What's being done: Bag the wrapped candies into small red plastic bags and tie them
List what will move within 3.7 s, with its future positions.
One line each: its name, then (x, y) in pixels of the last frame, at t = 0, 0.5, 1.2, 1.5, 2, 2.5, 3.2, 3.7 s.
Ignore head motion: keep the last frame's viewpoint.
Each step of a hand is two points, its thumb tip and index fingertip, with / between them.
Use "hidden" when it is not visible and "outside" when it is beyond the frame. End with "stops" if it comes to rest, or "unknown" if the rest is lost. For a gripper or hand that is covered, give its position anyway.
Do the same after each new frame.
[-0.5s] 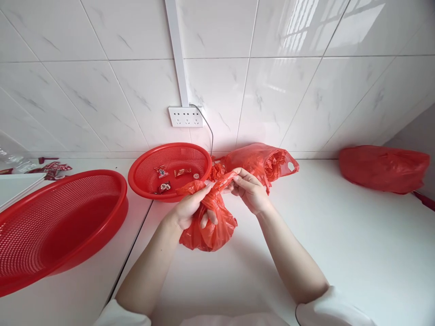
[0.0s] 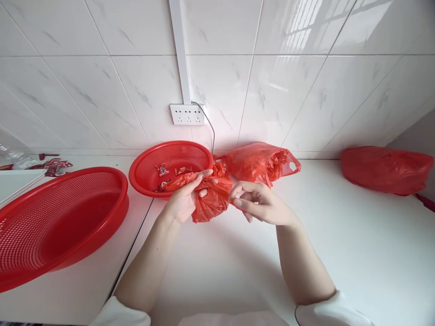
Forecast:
small red plastic bag: (210, 197) (214, 212) (219, 214) (212, 207) (213, 215) (215, 218) (224, 211) (229, 201)
left hand: (203, 178)/(211, 174) (217, 206)/(222, 196) (216, 193)/(217, 191) (215, 189)/(214, 182) (221, 194)/(218, 190) (218, 195)/(221, 194) (212, 187)/(214, 197) (201, 182)/(209, 186)
right hand: (239, 199)/(237, 201) (225, 202)/(212, 178) (218, 195)/(217, 194) (218, 198)/(216, 198) (224, 198)/(224, 195) (235, 188)/(237, 183) (233, 180)/(234, 184) (256, 179)/(261, 175)

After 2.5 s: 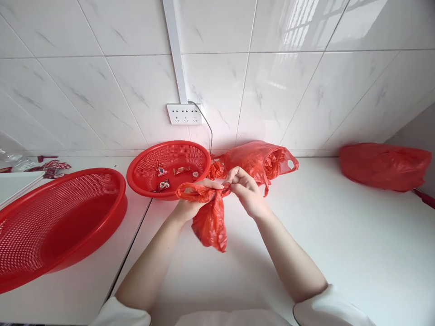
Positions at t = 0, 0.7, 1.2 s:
small red plastic bag: (210, 217) (219, 210) (224, 201)
left hand: (214, 195)/(217, 194) (207, 187)/(210, 197) (196, 182)/(204, 185)
right hand: (230, 188)/(232, 182) (228, 180)/(229, 183) (251, 178)/(256, 174)

